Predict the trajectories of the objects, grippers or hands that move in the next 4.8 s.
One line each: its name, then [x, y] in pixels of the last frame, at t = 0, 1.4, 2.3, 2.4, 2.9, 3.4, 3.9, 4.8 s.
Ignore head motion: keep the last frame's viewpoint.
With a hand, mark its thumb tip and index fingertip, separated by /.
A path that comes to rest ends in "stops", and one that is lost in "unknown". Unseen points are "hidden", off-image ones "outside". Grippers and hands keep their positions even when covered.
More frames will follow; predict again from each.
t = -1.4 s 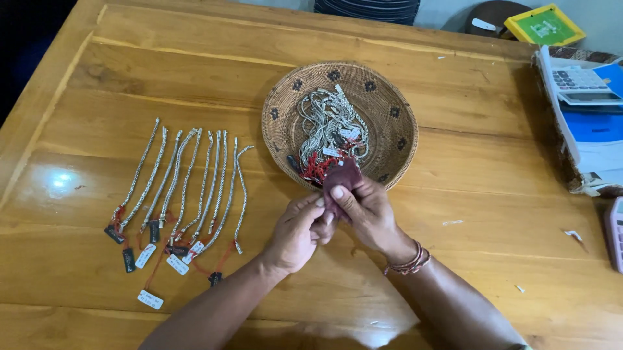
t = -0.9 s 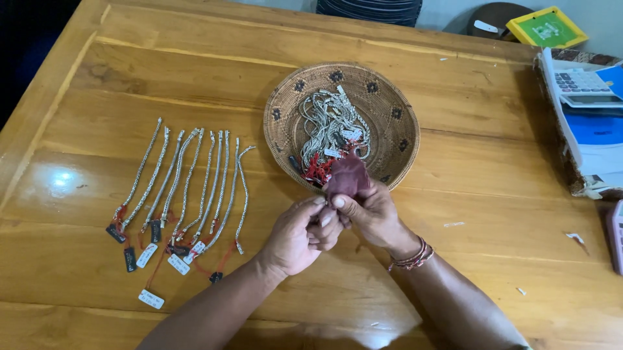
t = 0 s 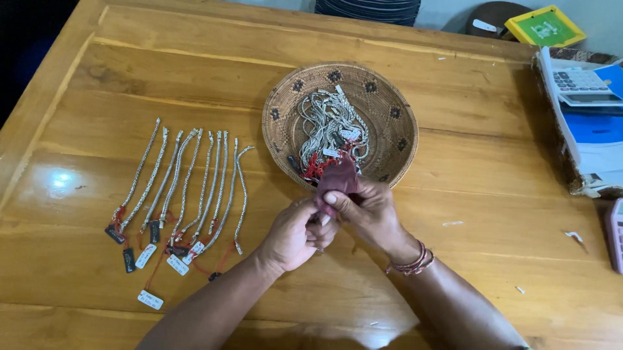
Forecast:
maroon polishing cloth: [338, 181] [336, 181] [337, 177] [340, 178] [342, 180] [340, 179] [345, 174] [335, 205]
left hand: [328, 203]/[327, 221] [322, 198]/[330, 214] [327, 205]/[339, 206] [329, 205]/[341, 203] [327, 205]/[331, 215] [325, 204]/[326, 212] [325, 202]/[325, 202] [327, 204]/[320, 211]
right hand: [320, 191]/[319, 190] [329, 199]/[330, 199] [331, 191]/[329, 193] [331, 190]/[330, 192] [338, 191]/[330, 191] [333, 194]/[335, 198] [336, 185]/[337, 200] [334, 202]/[329, 194]

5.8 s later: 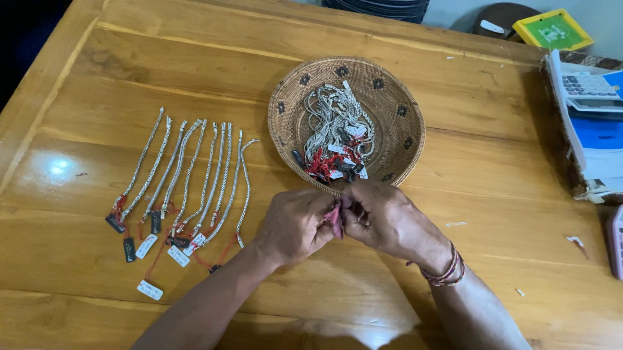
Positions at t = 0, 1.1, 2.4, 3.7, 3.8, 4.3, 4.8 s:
maroon polishing cloth: [336, 217] [339, 210] [350, 211] [323, 190] [320, 192] [327, 192] [325, 179]
left hand: [346, 218]/[325, 222] [340, 211]/[331, 217] [345, 215]/[336, 218] [336, 192]/[336, 207] [332, 194]/[337, 205] [332, 194]/[335, 211] [323, 193]/[335, 203]
right hand: [342, 215]/[344, 206] [344, 215]/[343, 211] [346, 214]/[346, 215] [342, 197]/[340, 190] [340, 196]/[336, 187] [341, 191]/[339, 191] [340, 187]/[338, 192]

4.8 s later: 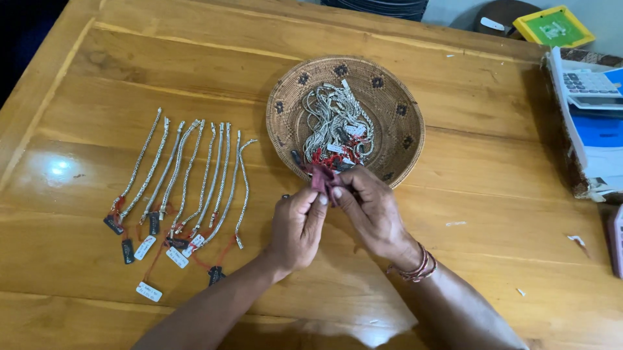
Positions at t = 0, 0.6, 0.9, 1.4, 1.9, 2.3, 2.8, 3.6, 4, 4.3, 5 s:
maroon polishing cloth: [324, 181] [340, 177] [334, 183] [335, 182] [331, 184] [338, 175] [335, 175] [323, 193] [332, 190] [332, 182] [343, 177]
silver chain bracelet with tag: hidden [329, 191] [334, 204] [335, 201] [335, 198] [335, 196] hidden hidden hidden hidden [331, 192]
left hand: [322, 195]/[334, 205] [324, 195]/[335, 212] [334, 205]/[340, 220] [317, 187]/[327, 198] [328, 197]/[339, 205] [334, 195]/[343, 213] [333, 198]/[340, 218] [331, 199]/[334, 218] [336, 193]/[341, 216] [334, 198]/[339, 223] [331, 198]/[342, 209]

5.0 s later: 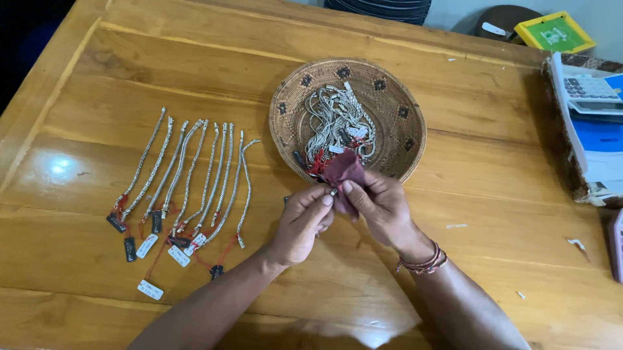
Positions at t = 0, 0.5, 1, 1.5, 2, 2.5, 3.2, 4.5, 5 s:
maroon polishing cloth: [345, 177] [353, 172] [348, 174] [346, 173] [364, 178] [347, 177] [356, 170] [331, 177] [331, 194]
left hand: [332, 198]/[343, 209] [331, 196]/[339, 207] [333, 194]/[335, 213] [335, 195]/[338, 213] [335, 197]/[343, 206] [336, 200]/[338, 216] [335, 200]/[341, 211] [330, 198]/[331, 221] [330, 189]/[336, 210]
right hand: [344, 183]/[337, 191] [348, 183]/[345, 190] [341, 188]/[342, 198] [344, 187]/[342, 203] [366, 171]/[358, 191] [344, 195]/[348, 202] [349, 178]/[343, 193] [339, 190]/[340, 200] [339, 192]/[333, 176]

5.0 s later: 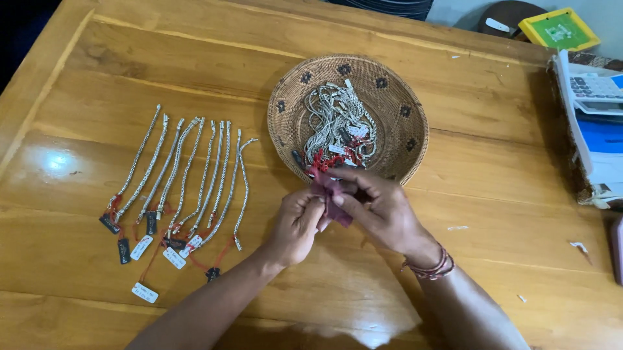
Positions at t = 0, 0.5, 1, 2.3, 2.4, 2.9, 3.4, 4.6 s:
maroon polishing cloth: [332, 196] [335, 190] [339, 186] [337, 167] [334, 174] [334, 183] [334, 189] [357, 248]
silver chain bracelet with tag: hidden hidden hidden [321, 188] [320, 188] [345, 196] [336, 226] [339, 247]
left hand: [331, 191]/[337, 212] [330, 196]/[332, 221] [337, 204]/[331, 231] [326, 189]/[351, 193] [326, 186]/[340, 187] [335, 197]/[333, 199] [336, 197]/[337, 203] [335, 247]/[328, 255]
right hand: [340, 195]/[334, 177] [335, 195]/[332, 204] [340, 191]/[333, 208] [340, 195]/[344, 182] [344, 195]/[344, 183] [355, 198]/[351, 188] [340, 208]/[340, 201] [365, 254]/[367, 249]

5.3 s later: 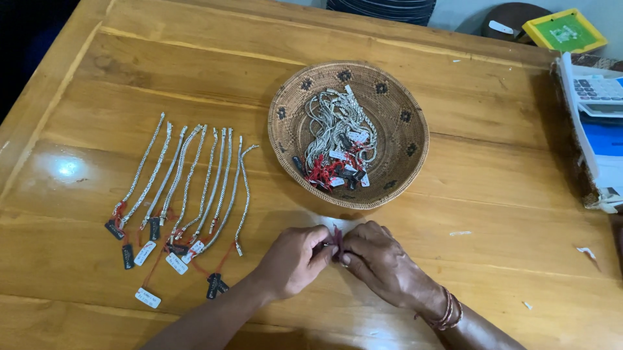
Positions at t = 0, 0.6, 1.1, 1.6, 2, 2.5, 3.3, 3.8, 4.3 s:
maroon polishing cloth: [339, 245] [343, 252] [346, 262] [361, 270] [346, 272] [347, 260] [373, 246] [379, 246] [396, 233]
silver chain bracelet with tag: hidden hidden hidden [339, 250] hidden hidden [335, 232] [339, 236] [342, 240]
left hand: [335, 248]/[325, 251] [334, 245]/[335, 246] [340, 257]/[339, 256] [332, 249]/[329, 247] [335, 259]/[328, 263] [340, 257]/[330, 262] [306, 222]/[299, 232] [307, 230]/[307, 236] [297, 242]/[287, 250]
right hand: [342, 256]/[343, 257] [346, 253]/[354, 263] [354, 257]/[347, 268] [357, 261]/[360, 274] [349, 264]/[338, 275] [355, 266]/[356, 274] [379, 247]/[373, 258] [370, 241]/[385, 258] [400, 229]/[401, 225]

